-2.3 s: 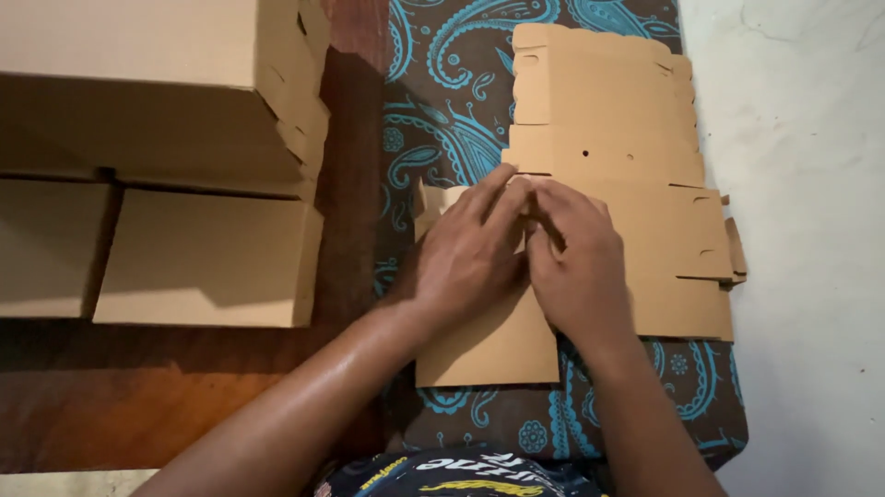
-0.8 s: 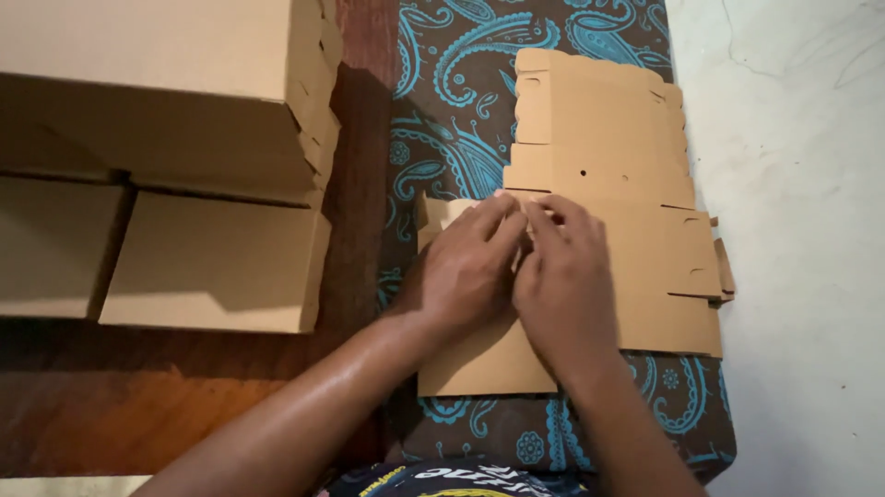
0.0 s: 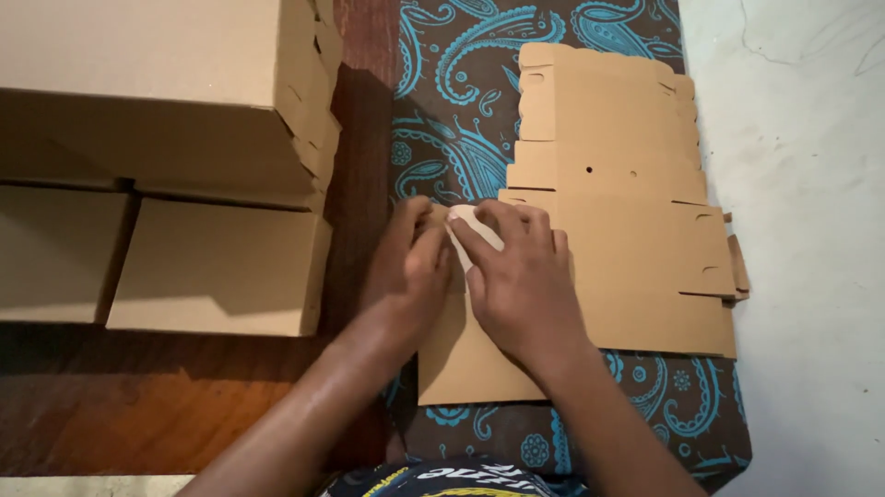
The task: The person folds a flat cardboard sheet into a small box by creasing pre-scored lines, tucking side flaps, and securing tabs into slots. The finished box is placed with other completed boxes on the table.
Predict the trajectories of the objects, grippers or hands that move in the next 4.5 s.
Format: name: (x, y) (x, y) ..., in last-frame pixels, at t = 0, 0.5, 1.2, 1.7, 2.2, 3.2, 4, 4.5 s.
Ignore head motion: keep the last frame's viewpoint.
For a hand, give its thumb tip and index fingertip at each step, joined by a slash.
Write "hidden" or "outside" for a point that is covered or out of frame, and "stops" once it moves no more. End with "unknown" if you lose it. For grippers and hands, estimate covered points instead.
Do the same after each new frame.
brown cardboard box blank with scalloped lid: (487, 302) (486, 303) (484, 302) (487, 302) (488, 303) (477, 319) (473, 321) (489, 321)
left hand: (438, 245)/(445, 230) (443, 267)/(434, 228) (439, 253)/(434, 218) (444, 254)/(434, 229) (446, 254)/(446, 226) (451, 287)/(438, 286) (469, 319)/(454, 248) (475, 325)/(428, 241)
right hand: (478, 267)/(452, 223) (475, 268)/(446, 224) (491, 262)/(463, 226) (531, 240)/(521, 220) (531, 239)/(523, 202) (521, 307)/(526, 268) (480, 305)/(479, 241) (524, 306)/(547, 246)

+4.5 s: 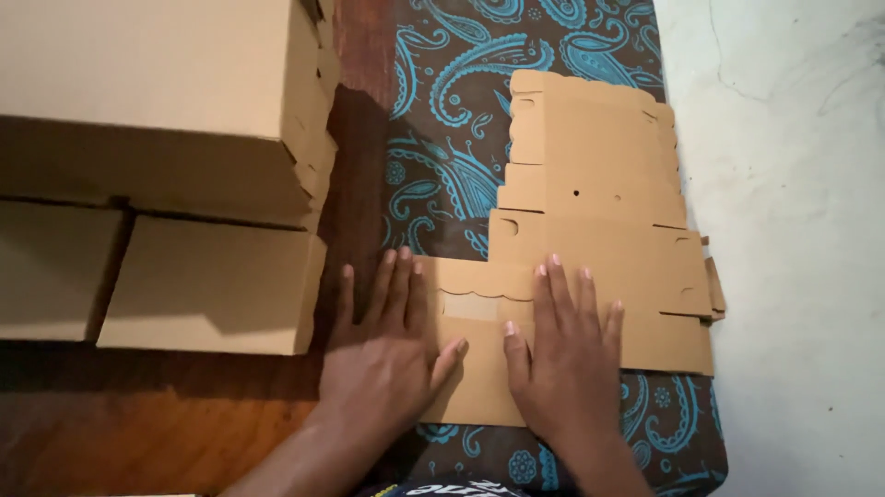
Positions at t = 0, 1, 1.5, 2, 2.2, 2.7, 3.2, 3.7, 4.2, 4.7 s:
left hand: (464, 344)/(419, 261) (465, 354)/(455, 315) (482, 402)/(479, 405) (464, 415)/(457, 410) (466, 415)/(467, 400) (462, 351)/(471, 284) (472, 335)/(483, 271) (473, 334)/(477, 265) (500, 323)/(507, 264) (453, 356)/(463, 300)
right hand: (512, 326)/(534, 267) (499, 295)/(507, 278) (549, 267)/(549, 269) (512, 340)/(508, 345) (516, 350)/(505, 336) (496, 350)/(495, 330) (478, 353)/(488, 277) (496, 326)/(511, 258) (516, 319)/(532, 263) (513, 319)/(531, 271)

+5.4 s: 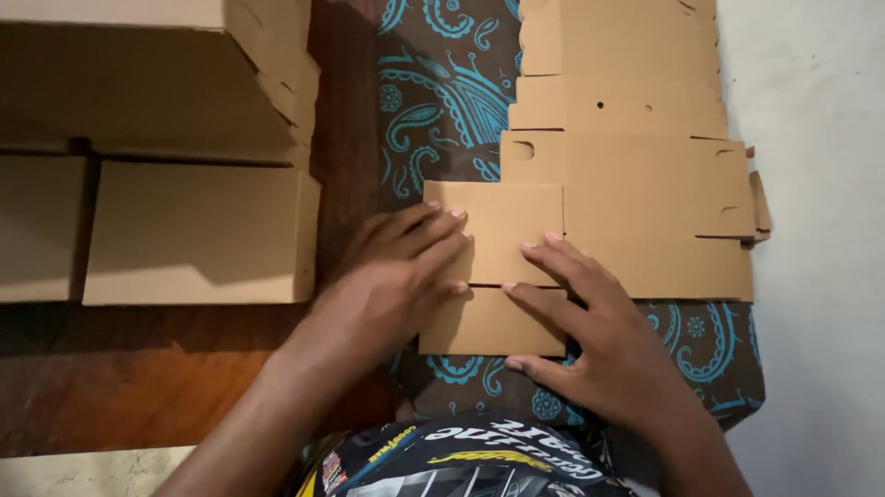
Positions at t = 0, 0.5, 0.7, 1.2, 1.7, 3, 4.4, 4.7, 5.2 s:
brown cardboard box blank with scalloped lid: (494, 266) (494, 262) (498, 260) (497, 210) (493, 239) (481, 254) (482, 254) (481, 255) (512, 230)
left hand: (461, 289)/(467, 240) (475, 222)/(438, 243) (473, 189)/(455, 182) (458, 345)/(472, 265) (528, 367)/(486, 357) (552, 98)/(536, 112) (569, 136)/(558, 86) (563, 123)/(555, 83) (512, 106)/outside
right hand: (509, 361)/(509, 293) (515, 350)/(514, 303) (508, 357)/(514, 303) (536, 354)/(547, 267) (588, 304)/(586, 288) (561, 98)/(568, 74) (566, 86)/(576, 79) (558, 91)/(556, 69) (632, 88)/(623, 42)

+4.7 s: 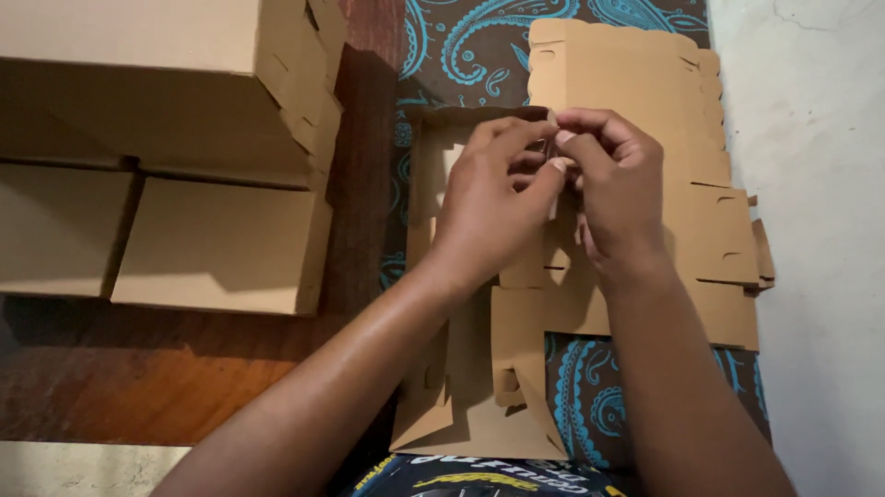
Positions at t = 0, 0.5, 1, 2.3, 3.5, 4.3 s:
brown cardboard box blank with scalloped lid: (480, 283) (510, 261) (518, 270) (526, 289) (526, 301) (507, 280)
left hand: (556, 163)/(552, 127) (507, 146)/(531, 35) (474, 109)/(467, 113) (507, 221)/(510, 212) (511, 286)/(450, 264) (506, 214)/(494, 191)
right hand: (555, 134)/(554, 115) (622, 135)/(612, 94) (662, 173)/(677, 116) (559, 222)/(563, 218) (523, 234)/(540, 224) (768, 276)/(793, 227)

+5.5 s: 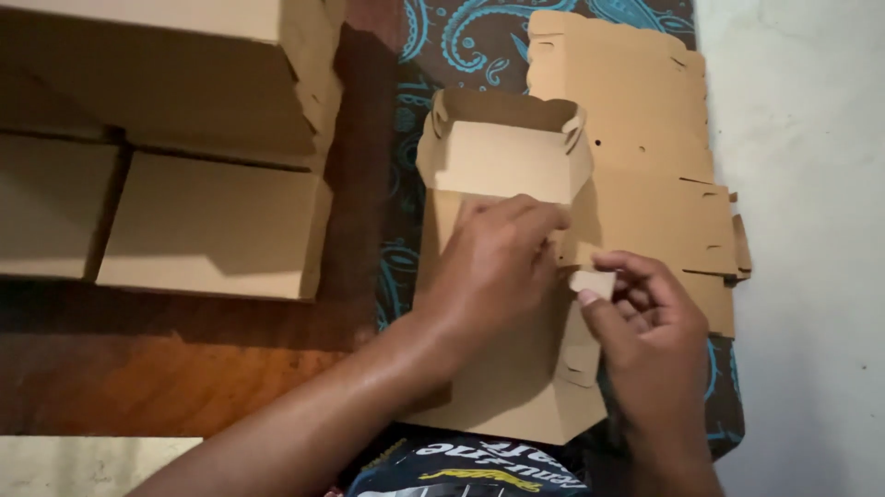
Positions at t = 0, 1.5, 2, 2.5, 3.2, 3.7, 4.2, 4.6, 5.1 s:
brown cardboard box blank with scalloped lid: (503, 262) (500, 272) (501, 278) (525, 282) (520, 277) (526, 267) (511, 276) (517, 272) (527, 277)
left hand: (544, 248)/(567, 222) (573, 330)/(588, 307) (573, 331)/(584, 309) (509, 286)/(526, 264) (434, 265)/(444, 241) (439, 251)/(434, 240) (440, 245)/(434, 227) (444, 246)/(430, 216) (440, 237)/(446, 231)
right hand: (585, 296)/(591, 262) (584, 292)/(602, 275) (584, 297)/(591, 274) (595, 300)/(607, 266) (501, 309)/(489, 252) (459, 274)/(457, 258) (454, 296)/(449, 234) (484, 261)/(477, 244) (465, 260)/(472, 246)

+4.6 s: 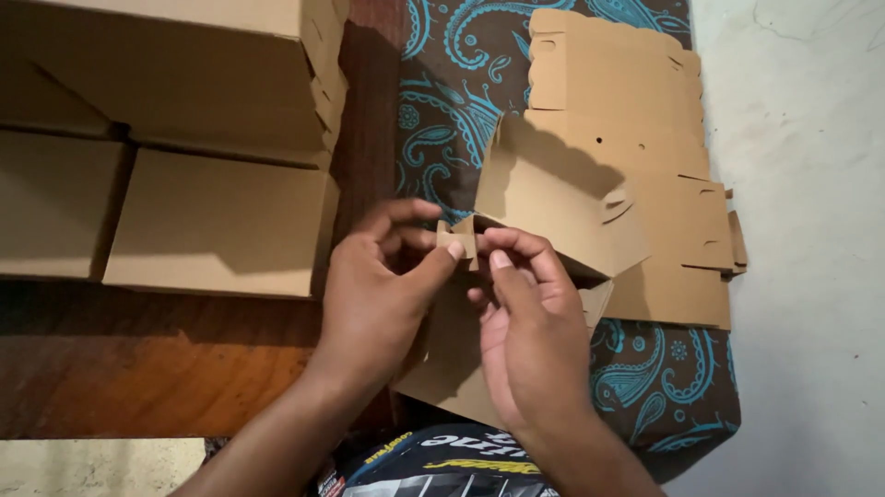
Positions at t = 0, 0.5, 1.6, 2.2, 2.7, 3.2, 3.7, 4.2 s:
brown cardboard box blank with scalloped lid: (526, 269) (535, 274) (518, 267) (512, 262) (512, 261) (510, 252) stops
left hand: (454, 244)/(439, 214) (451, 235)/(455, 229) (452, 268)/(431, 206) (602, 466)/(560, 431) (592, 465)/(554, 450) (573, 367)/(567, 356) (568, 367)/(563, 361) (564, 368)/(571, 354)
right hand: (493, 258)/(485, 241) (474, 258)/(480, 244) (607, 354)/(578, 301) (590, 334)/(594, 300) (617, 310)/(610, 278) (605, 330)/(603, 300) (598, 338)/(614, 324) (607, 341)/(606, 330)

